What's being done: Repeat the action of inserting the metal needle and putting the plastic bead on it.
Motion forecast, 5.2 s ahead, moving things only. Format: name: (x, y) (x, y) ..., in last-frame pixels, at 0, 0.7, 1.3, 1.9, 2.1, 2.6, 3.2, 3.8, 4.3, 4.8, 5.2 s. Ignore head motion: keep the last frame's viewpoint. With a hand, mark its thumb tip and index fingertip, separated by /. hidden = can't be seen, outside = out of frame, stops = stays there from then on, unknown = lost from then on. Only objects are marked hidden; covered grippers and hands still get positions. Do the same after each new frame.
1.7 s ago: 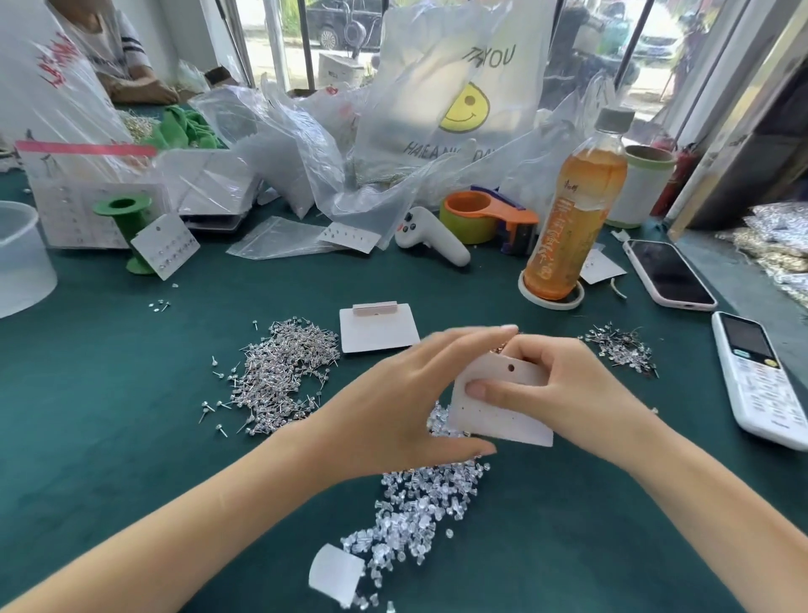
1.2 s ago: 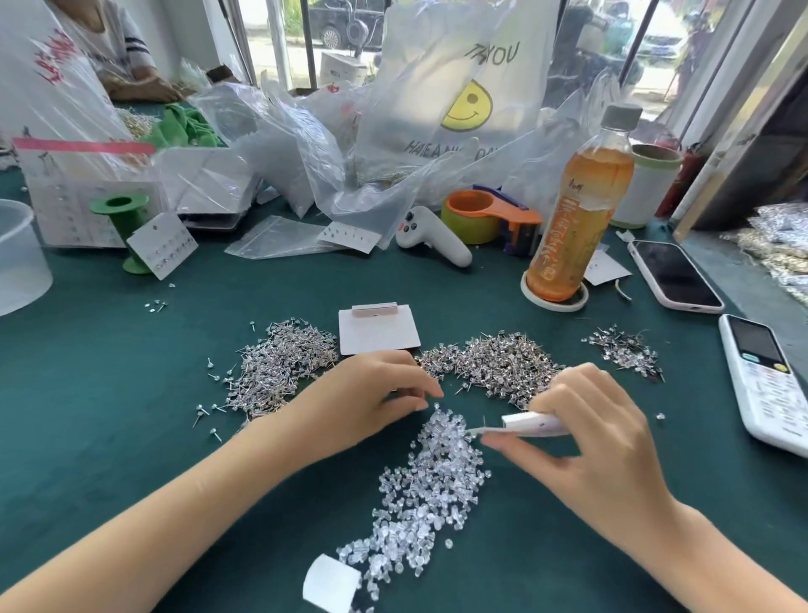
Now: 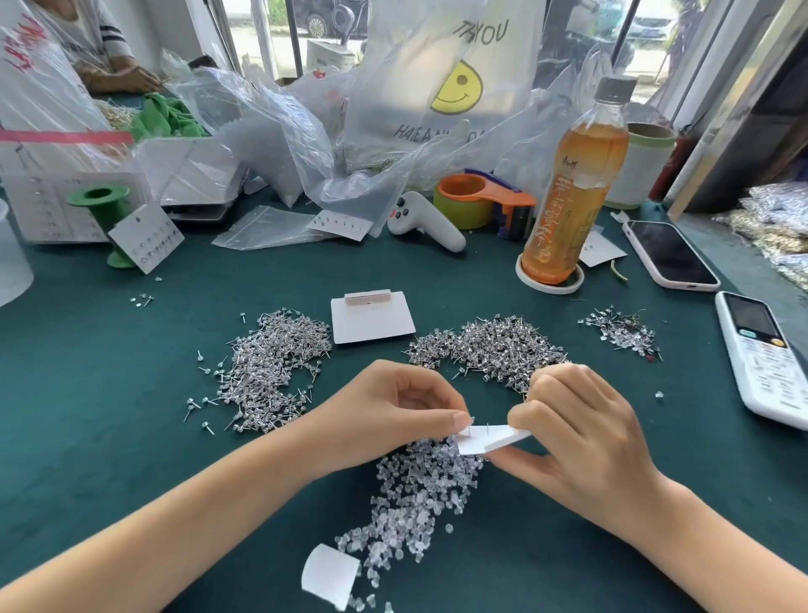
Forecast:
left hand: (468, 422)/(469, 427) (467, 430)/(467, 430) (468, 438)/(470, 441) (471, 440)/(478, 446) (471, 437)/(476, 438) (472, 425)/(473, 427) (470, 436)/(474, 438) (470, 434)/(472, 438) (417, 382)/(426, 376) (424, 395)/(442, 391) (430, 394)/(434, 394)
right hand: (477, 419)/(525, 419) (473, 424)/(524, 427) (483, 425)/(526, 432) (489, 427)/(530, 432) (489, 425)/(533, 433) (487, 416)/(535, 425) (489, 423)/(521, 434) (495, 421)/(529, 435) (489, 410)/(536, 420) (484, 418)/(532, 422) (481, 418)/(531, 424)

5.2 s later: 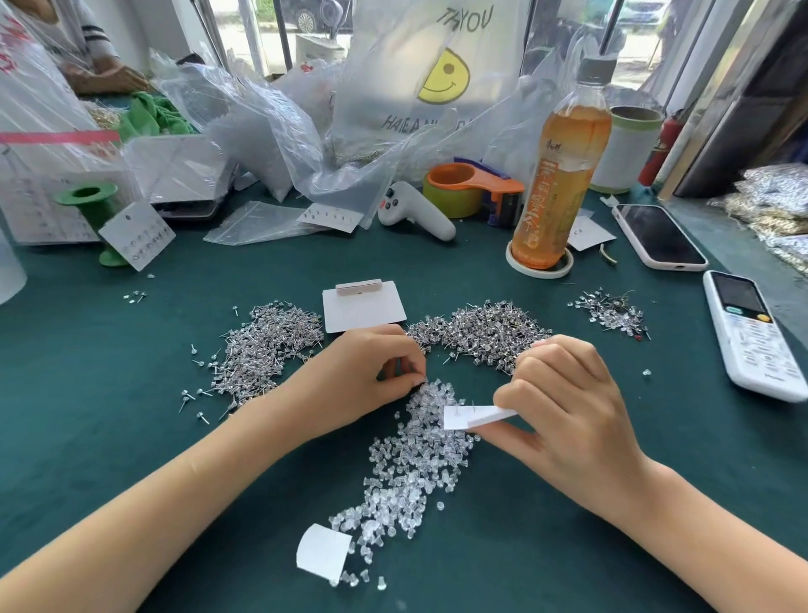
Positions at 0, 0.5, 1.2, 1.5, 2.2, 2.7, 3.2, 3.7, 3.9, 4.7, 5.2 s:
white earring display card: (481, 416) (481, 416) (468, 430) (466, 433) (464, 443) (464, 445) (464, 439) (464, 444) (465, 445) (470, 436) (482, 401)
left hand: (420, 379)/(423, 378) (420, 381)/(424, 380) (452, 412)/(455, 402) (458, 427)/(460, 417) (452, 435)/(460, 423) (455, 442)/(463, 432) (459, 425)/(466, 408) (461, 434)/(463, 417) (463, 436)/(467, 420) (466, 425)/(469, 411) (449, 373)/(465, 362)
right hand: (467, 397)/(516, 401) (466, 398)/(514, 399) (457, 405)/(498, 408) (458, 409)/(497, 412) (469, 412)/(497, 426) (468, 413)/(494, 427) (463, 409)/(495, 418) (469, 412)/(499, 423) (465, 413)/(502, 427) (470, 406)/(505, 417) (466, 381)/(512, 382)

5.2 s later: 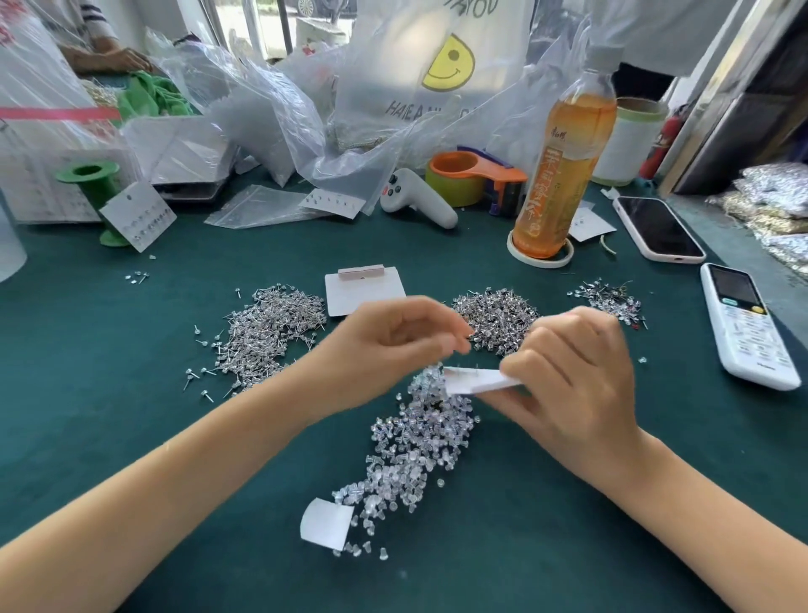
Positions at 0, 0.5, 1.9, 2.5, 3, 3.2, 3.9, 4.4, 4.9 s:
white earring display card: (484, 380) (436, 291) (284, 306) (322, 346) (325, 353) (325, 352) (316, 337) (284, 306) (287, 308)
metal stud pin: hidden hidden hidden (321, 322) (315, 335) (316, 334) (309, 333) (277, 305) (281, 309)
left hand: (451, 354)/(467, 344) (400, 320)/(404, 337) (285, 343)/(262, 249) (318, 382)/(300, 270) (322, 386)/(305, 273) (320, 385)/(303, 272) (313, 373)/(294, 263) (291, 340)/(258, 241) (289, 341)/(261, 246)
right hand: (469, 361)/(513, 363) (441, 281)/(467, 257) (268, 384)/(282, 382) (325, 325)/(322, 325) (318, 341)/(312, 340) (320, 340)/(315, 340) (324, 331)/(317, 324) (294, 389)/(297, 378) (283, 381)/(286, 382)

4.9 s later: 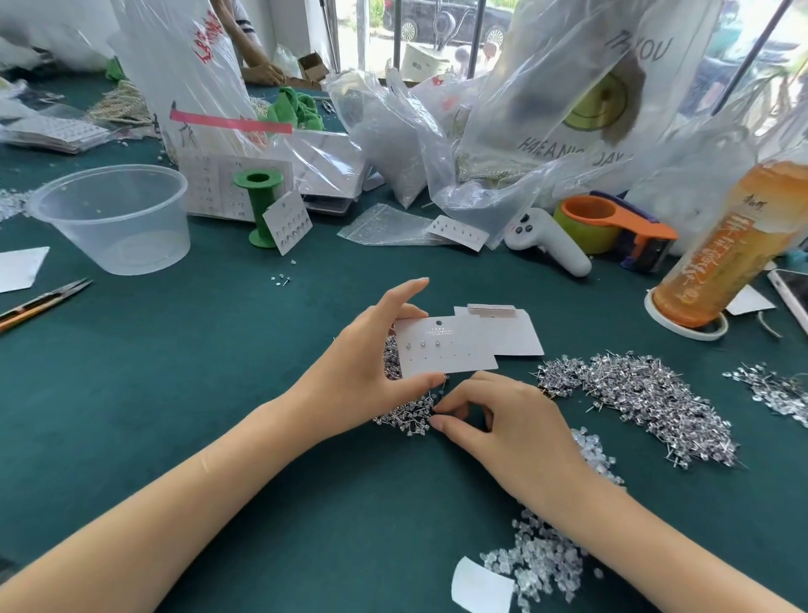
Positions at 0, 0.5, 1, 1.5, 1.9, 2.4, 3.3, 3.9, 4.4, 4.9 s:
white earring display card: (446, 345) (450, 352) (520, 393) (617, 423) (640, 423) (656, 436) (718, 441) (689, 465) (634, 511) (627, 523)
metal stud pin: (439, 345) (443, 350) (513, 389) (609, 415) (632, 419) (641, 429) hidden hidden hidden hidden
metal stud pin: (429, 418) (438, 422) (556, 388) (627, 409) (655, 420) hidden hidden hidden hidden hidden
clear plastic bead: hidden hidden hidden hidden hidden hidden (553, 463) (580, 452) (628, 461) (638, 493)
left hand: (443, 380)/(430, 279) (445, 387)/(437, 287) (509, 430)/(511, 314) (601, 457)/(610, 336) (634, 464)/(634, 341) (637, 480)/(635, 349) (555, 456)/(561, 451) (577, 457)/(580, 443) (628, 473)/(625, 456) (630, 497)/(649, 480)
right hand: (428, 418)/(433, 420) (443, 423)/(441, 424) (557, 400)/(559, 399) (635, 425)/(636, 424) (669, 416)/(655, 391) (674, 430)/(625, 431) (723, 446)/(700, 409) (673, 470)/(662, 461) (683, 477)/(640, 492) (652, 480)/(631, 493)

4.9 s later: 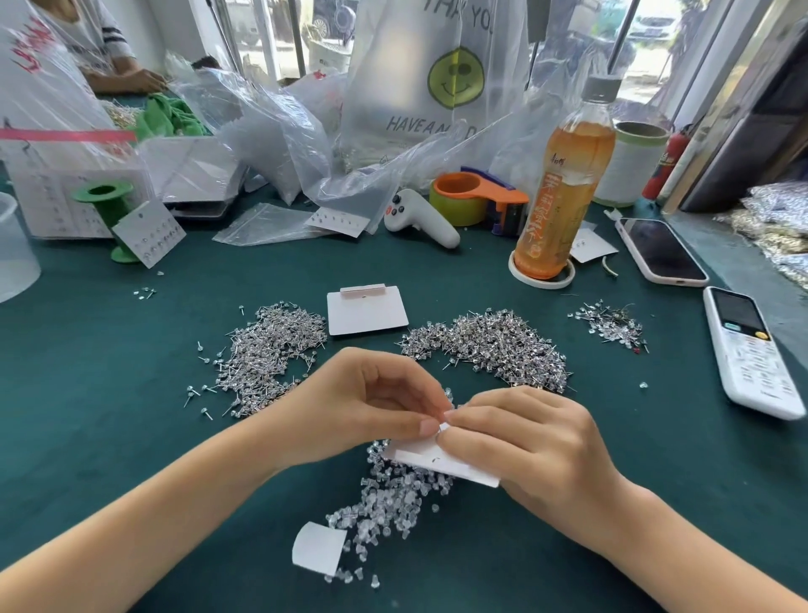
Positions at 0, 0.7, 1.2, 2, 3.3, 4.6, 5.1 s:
white earring display card: (444, 456) (440, 462) (435, 473) (436, 467) (476, 382) (437, 466) (436, 467)
left hand: (439, 432)/(450, 414) (435, 431)/(448, 416) (438, 439)/(447, 427) (432, 443)/(445, 424) (409, 408)/(413, 406) (446, 425)/(447, 428) (445, 433)/(450, 434)
right hand: (460, 414)/(452, 430) (457, 419)/(449, 436) (447, 434)/(434, 444) (445, 431)/(436, 439) (482, 379)/(483, 375) (443, 422)/(440, 433) (440, 425)/(438, 434)

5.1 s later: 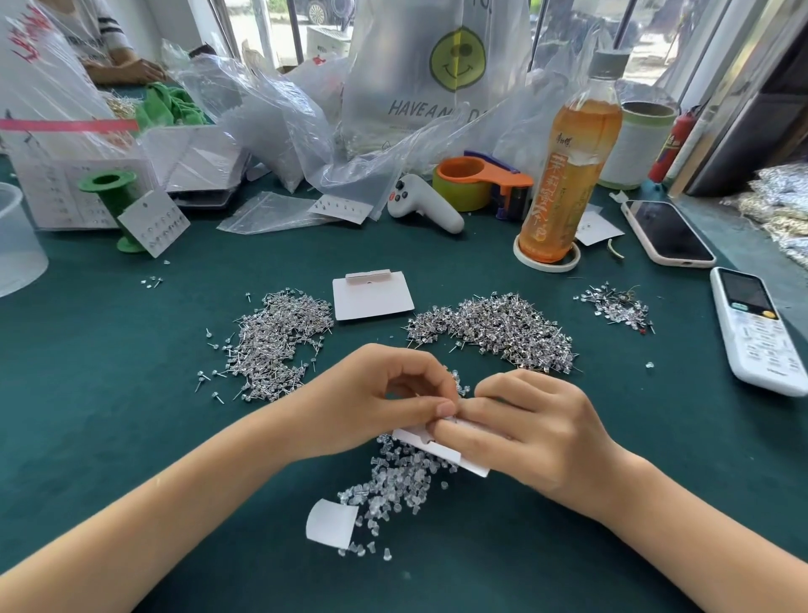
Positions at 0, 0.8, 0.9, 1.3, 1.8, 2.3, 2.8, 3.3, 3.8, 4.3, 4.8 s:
white earring display card: (443, 445) (452, 431) (452, 431) (451, 432) (452, 431) (442, 348) (317, 327) (270, 315) (270, 309) (291, 327) (294, 330)
metal stud pin: hidden hidden hidden hidden hidden hidden hidden hidden (288, 383) (318, 303) (314, 317)
left hand: (452, 411)/(457, 412) (456, 405)/(455, 405) (453, 407)/(455, 405) (452, 409)/(454, 407) (455, 407)/(455, 408) (445, 391)/(446, 287) (315, 367)/(313, 279) (276, 353)/(260, 271) (276, 343)/(258, 270) (294, 367)/(276, 274) (296, 368)/(279, 279)
right hand: (446, 404)/(445, 413) (460, 390)/(483, 415) (460, 393)/(481, 414) (463, 388)/(482, 415) (463, 382)/(487, 409) (434, 344)/(433, 322) (305, 313)/(317, 320) (294, 391)/(306, 379) (284, 381)/(291, 379) (321, 300)/(320, 306) (318, 315)/(316, 318)

